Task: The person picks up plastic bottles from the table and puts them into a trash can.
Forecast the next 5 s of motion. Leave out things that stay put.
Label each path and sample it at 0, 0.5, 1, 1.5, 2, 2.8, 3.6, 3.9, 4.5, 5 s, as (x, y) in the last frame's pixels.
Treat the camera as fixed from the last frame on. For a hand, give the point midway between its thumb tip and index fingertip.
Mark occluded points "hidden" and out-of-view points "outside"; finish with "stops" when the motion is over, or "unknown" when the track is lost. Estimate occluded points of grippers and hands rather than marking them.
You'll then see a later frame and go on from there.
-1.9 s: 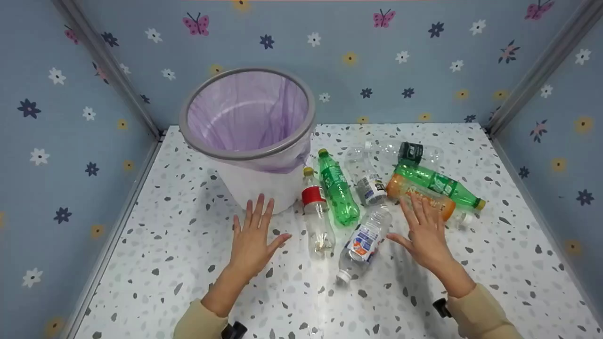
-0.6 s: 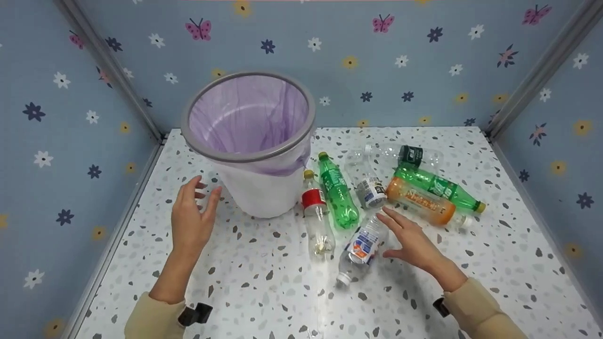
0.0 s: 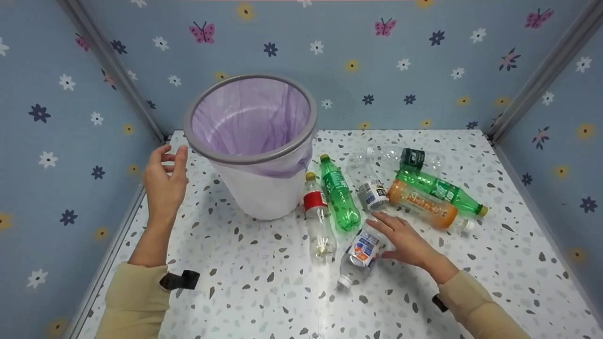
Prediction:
clear bottle with blue and orange label: (364, 250) (364, 250) (364, 250) (364, 249) (365, 249) (363, 251) (359, 231) (358, 216) (350, 182) (324, 148)
left hand: (172, 143) (174, 110) (178, 103) (181, 104) (182, 107) stops
right hand: (367, 235) (364, 236) (364, 236) (365, 233) (367, 234) (370, 241) (366, 228) (367, 215) (363, 180) (344, 145)

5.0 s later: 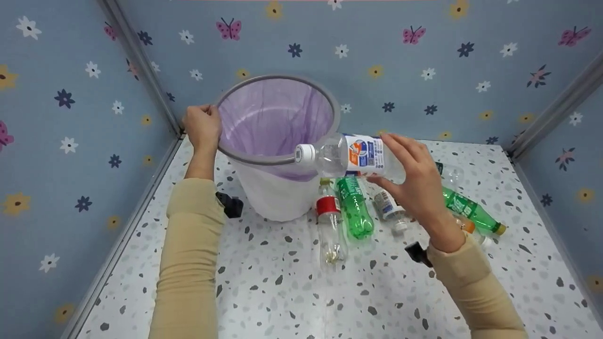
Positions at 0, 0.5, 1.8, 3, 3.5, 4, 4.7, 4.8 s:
clear bottle with blue and orange label: (351, 154) (324, 122) (273, 118) hidden hidden hidden hidden hidden
right hand: (369, 153) (346, 118) (291, 107) (307, 110) (341, 118) (364, 142) (378, 171) (379, 175)

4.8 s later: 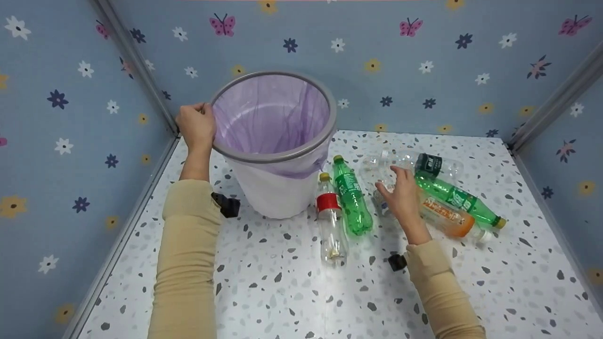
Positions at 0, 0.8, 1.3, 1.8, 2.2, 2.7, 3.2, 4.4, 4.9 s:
clear bottle with white label: (380, 186) (381, 192) (382, 191) (382, 189) (382, 187) (382, 182) (382, 169) (371, 123) (342, 102)
orange-labeled bottle with white cap: (445, 214) (445, 214) (445, 214) (444, 213) (444, 214) (443, 221) (443, 234) stops
right hand: (377, 171) (380, 185) (378, 191) (379, 190) (380, 190) (380, 187) (380, 174) (375, 135) (347, 114)

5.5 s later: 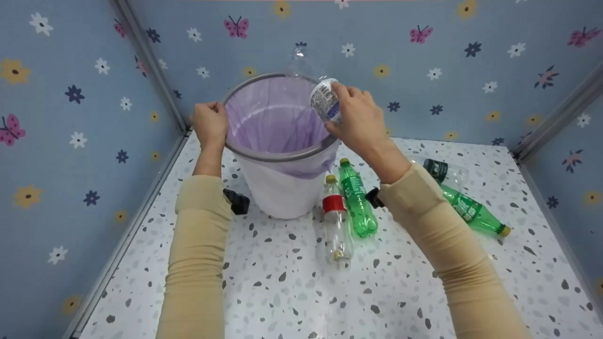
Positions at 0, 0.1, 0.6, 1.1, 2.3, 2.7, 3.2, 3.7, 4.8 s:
clear bottle with white label: (319, 91) (315, 90) (300, 97) (297, 120) hidden hidden hidden hidden hidden
right hand: (322, 101) (318, 100) (302, 104) (296, 110) (329, 113) (346, 131) (358, 154) (359, 174) (356, 200)

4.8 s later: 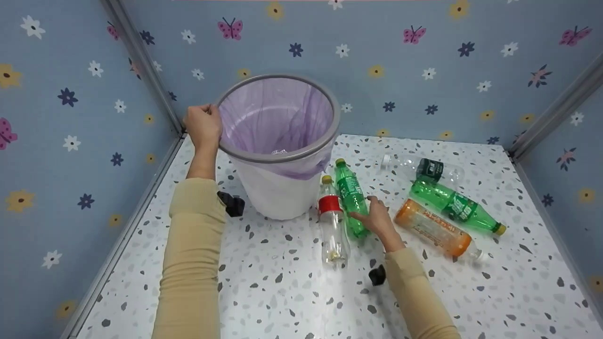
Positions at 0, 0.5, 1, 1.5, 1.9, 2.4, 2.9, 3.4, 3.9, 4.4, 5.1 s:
green soda bottle with yellow cap: (353, 199) (353, 199) (354, 196) (359, 186) (365, 171) (371, 153) (370, 136) (351, 119) (326, 112) (299, 108) (287, 108)
right hand: (352, 200) (352, 204) (355, 200) (360, 192) (367, 179) (375, 165) (378, 149) (362, 131) (339, 119) (316, 108) (295, 101)

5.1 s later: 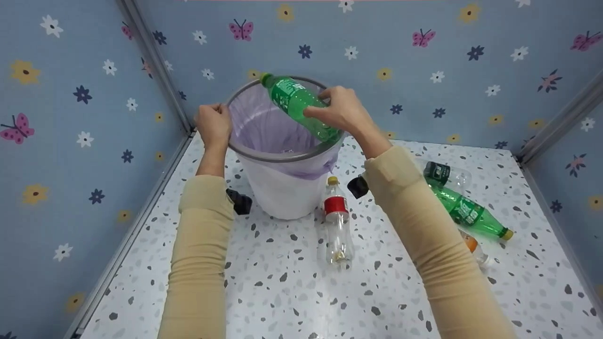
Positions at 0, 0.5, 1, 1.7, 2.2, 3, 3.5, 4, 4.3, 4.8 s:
green soda bottle with yellow cap: (301, 106) (291, 116) (263, 145) stops
right hand: (304, 101) (292, 106) (295, 107) (308, 109) (328, 125) (343, 167) (335, 196) (333, 211) (333, 216) (335, 220)

